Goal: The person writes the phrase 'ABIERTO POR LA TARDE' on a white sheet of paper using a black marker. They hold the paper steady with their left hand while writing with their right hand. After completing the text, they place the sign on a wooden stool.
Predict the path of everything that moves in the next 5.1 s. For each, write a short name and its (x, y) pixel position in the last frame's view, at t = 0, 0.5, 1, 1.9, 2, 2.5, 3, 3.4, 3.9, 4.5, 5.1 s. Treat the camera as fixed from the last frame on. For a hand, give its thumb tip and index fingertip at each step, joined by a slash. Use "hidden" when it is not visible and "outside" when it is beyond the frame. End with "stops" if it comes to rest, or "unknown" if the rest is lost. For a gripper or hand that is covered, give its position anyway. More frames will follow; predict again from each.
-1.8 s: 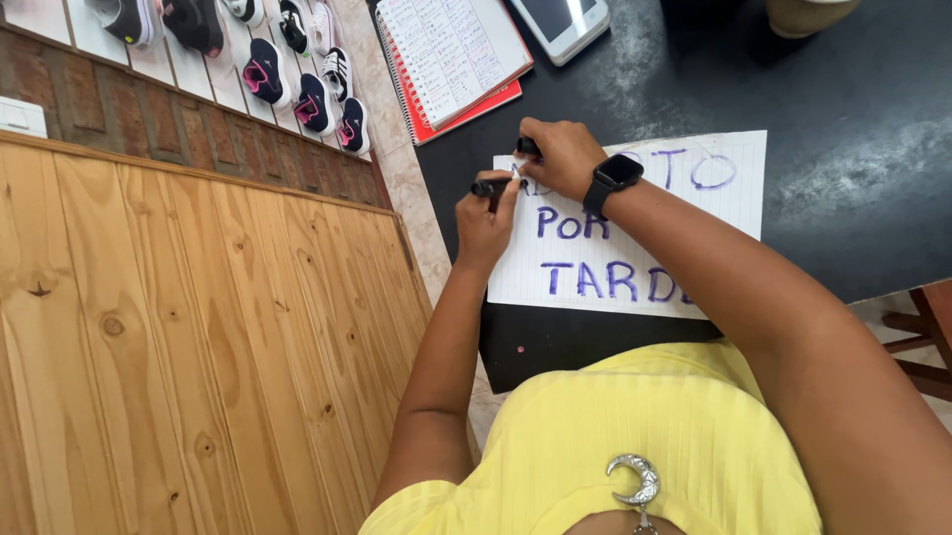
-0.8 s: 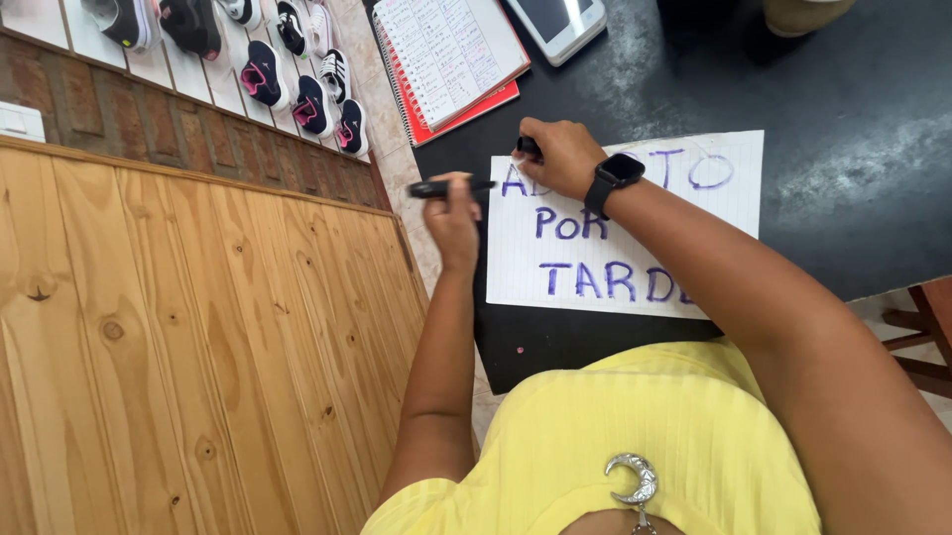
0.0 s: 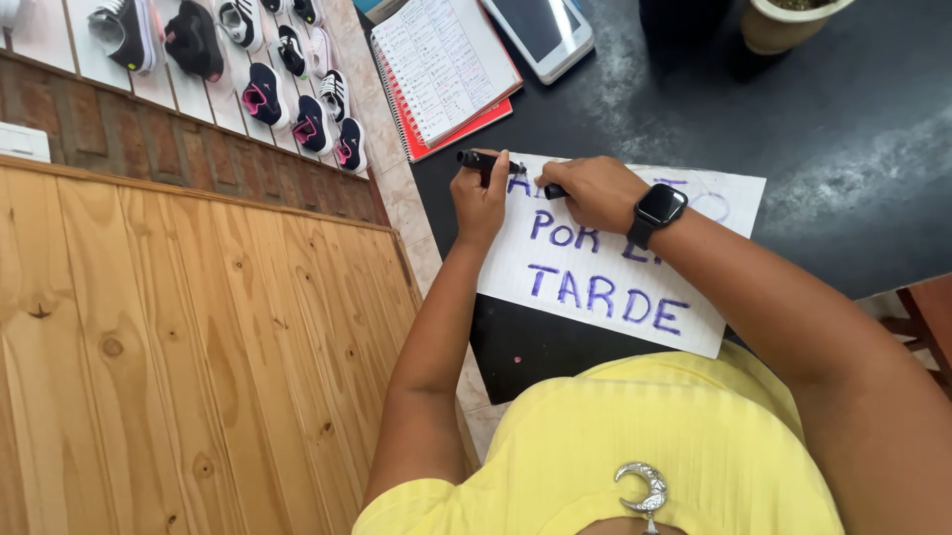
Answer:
black marker: (489, 162) (498, 168) (488, 162) (459, 164) (489, 163) (521, 169) (521, 167) (519, 169) (520, 176) (512, 169) (518, 177)
black marker cap: (553, 192) (553, 191) (553, 191) (594, 203) (587, 209) (581, 214) (583, 214) stops
left hand: (502, 152)/(502, 159) (514, 160)/(512, 170) (506, 152)/(503, 161) (477, 154)/(480, 160) (503, 156)/(502, 161) (537, 162)/(534, 164) (540, 160)/(538, 167) (536, 163)/(532, 176) (535, 170)/(529, 189) (528, 161)/(531, 161) (531, 168)/(528, 171)
right hand: (569, 195)/(549, 186) (570, 194)/(548, 185) (572, 195)/(546, 183) (606, 211)/(588, 193) (603, 212)/(584, 200) (595, 204)/(586, 206) (597, 205)/(588, 206) (598, 206)/(589, 207) stops

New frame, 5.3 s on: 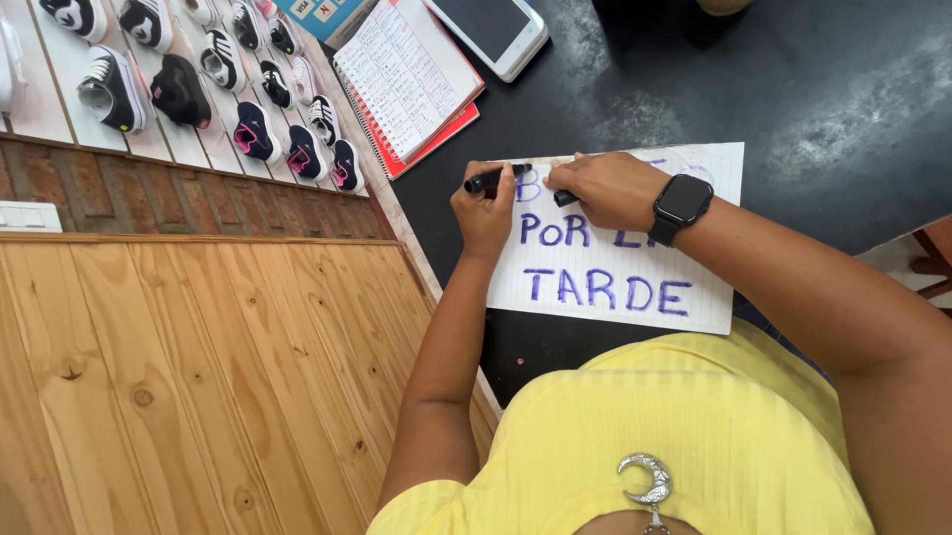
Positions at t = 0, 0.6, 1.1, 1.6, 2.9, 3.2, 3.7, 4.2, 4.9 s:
black marker: (494, 177) (489, 185) (493, 176) (495, 185) (473, 185) (512, 169) (521, 162) (524, 164) (514, 170)
black marker cap: (564, 198) (564, 196) (565, 195) (566, 195) (611, 191) stops
left hand: (507, 166)/(504, 169) (497, 171)/(498, 180) (505, 167)/(502, 173) (505, 172)/(504, 180) (482, 170)/(484, 180) (525, 155)/(525, 170) (533, 151)/(531, 162) (537, 151)/(534, 163) (523, 156)/(524, 172)
right hand: (579, 196)/(561, 194) (579, 195)/(561, 193) (581, 197)/(562, 193) (584, 191)/(566, 190) (629, 196)/(608, 183) stops

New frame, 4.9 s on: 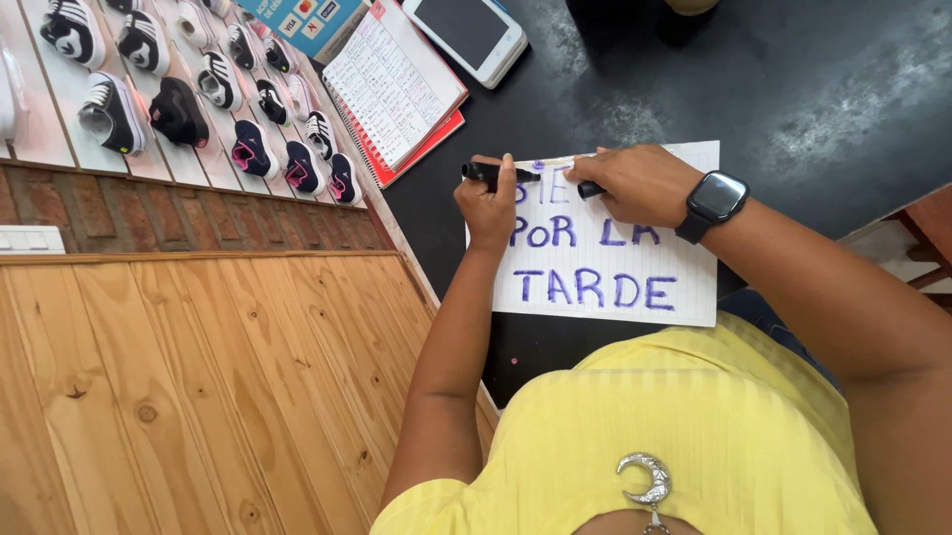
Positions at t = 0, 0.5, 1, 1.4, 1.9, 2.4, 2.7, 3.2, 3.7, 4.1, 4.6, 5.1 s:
black marker: (497, 172) (504, 176) (507, 176) (509, 184) (425, 171) (488, 171) (498, 193) (506, 194) (465, 176) (513, 173) (516, 183) (525, 183)
black marker cap: (589, 189) (590, 190) (589, 189) (589, 190) (590, 184) (619, 189) (618, 187) (619, 187) (619, 188) (617, 193) stops
left hand: (505, 158)/(507, 173) (518, 159)/(518, 181) (520, 162)/(518, 184) (520, 167)/(516, 191) (427, 159)/(446, 168) (500, 162)/(500, 157) (509, 179)/(513, 199) (515, 181)/(518, 200) (471, 166)/(478, 161) (531, 164)/(526, 159) (533, 171)/(529, 173) (541, 172)/(538, 174)
right hand: (606, 196)/(585, 186) (607, 195)/(586, 185) (606, 196)/(585, 186) (607, 195)/(584, 184) (605, 194)/(581, 183) (637, 196)/(616, 182) (637, 194)/(619, 182) (637, 193)/(622, 185) stops

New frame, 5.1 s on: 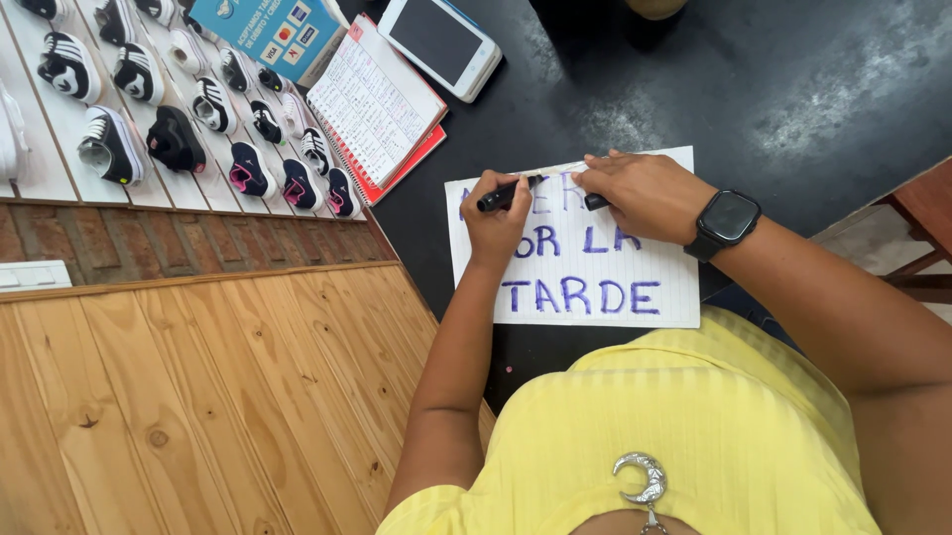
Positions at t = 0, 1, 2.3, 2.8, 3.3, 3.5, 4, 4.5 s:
black marker: (507, 192) (497, 196) (499, 200) (504, 205) (519, 207) (491, 201) (509, 195) (509, 194)
left hand: (522, 180)/(519, 182) (511, 182)/(509, 191) (510, 187)/(506, 205) (517, 191)/(510, 210) (530, 192)/(521, 207) (509, 187)/(504, 205) (519, 179)/(516, 198) (514, 180)/(510, 194)

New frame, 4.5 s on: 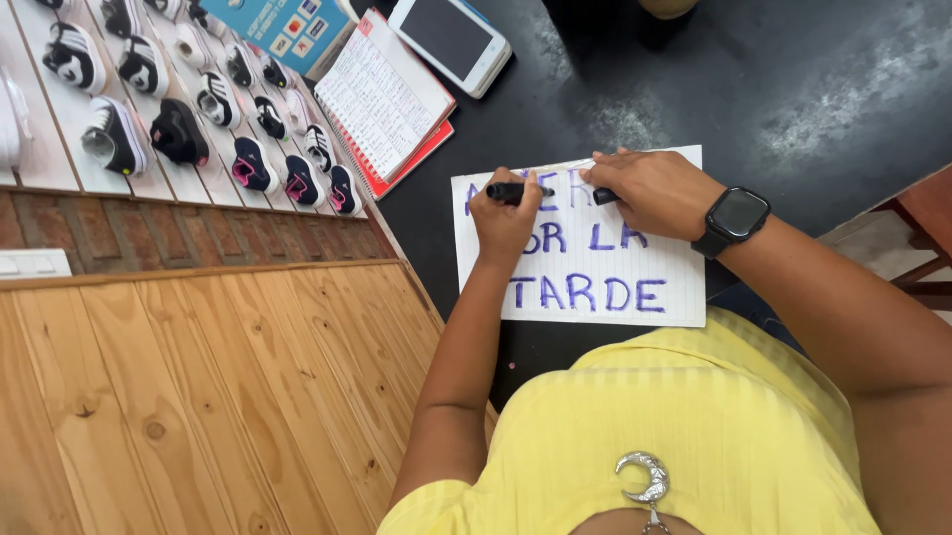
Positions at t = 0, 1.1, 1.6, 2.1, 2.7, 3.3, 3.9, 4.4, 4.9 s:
black marker: (516, 192) (544, 166) (547, 183) (547, 188) (547, 173) (564, 174) (548, 183) (549, 184) (565, 197)
black marker cap: (604, 195) (623, 204) (625, 204) (624, 205) (624, 206) (629, 186) stops
left hand: (521, 177)/(517, 191) (563, 153)/(555, 159) (563, 169)/(554, 182) (564, 175)/(554, 192) (563, 158)/(557, 171) (588, 164)/(578, 166) (567, 169)/(559, 177) (566, 170)/(562, 182) (587, 181)/(578, 197)
right hand: (622, 197)/(607, 189) (637, 207)/(625, 196) (640, 207)/(629, 197) (638, 208)/(629, 199) (640, 207)/(627, 199) (647, 193)/(628, 185) stops

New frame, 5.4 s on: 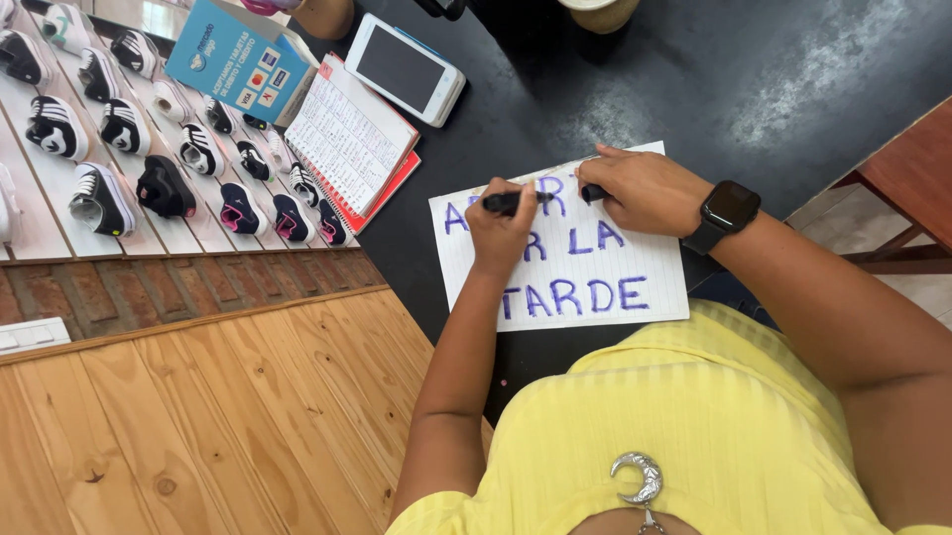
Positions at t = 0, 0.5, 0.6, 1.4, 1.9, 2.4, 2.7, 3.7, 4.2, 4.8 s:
black marker: (513, 201) (425, 235) (441, 238) (554, 199) (577, 199) (552, 200) (557, 201) (568, 206) (571, 199) (565, 210)
white paper sign with lettering: (559, 247) (563, 234) (566, 234) (539, 243) stops
black marker cap: (592, 192) (671, 172) (665, 183) (668, 238) stops
left hand: (523, 183)/(519, 195) (422, 220)/(428, 228) (442, 221)/(445, 222) (566, 181)/(565, 188) (589, 180)/(587, 186) (564, 184)/(565, 189) (567, 184)/(568, 190) (579, 187)/(580, 196) (587, 179)/(589, 190) (578, 189)/(583, 209)
right hand: (613, 196)/(588, 191) (677, 180)/(655, 171) (681, 190)/(628, 162) (682, 232)/(672, 224) (677, 225)/(672, 223) stops

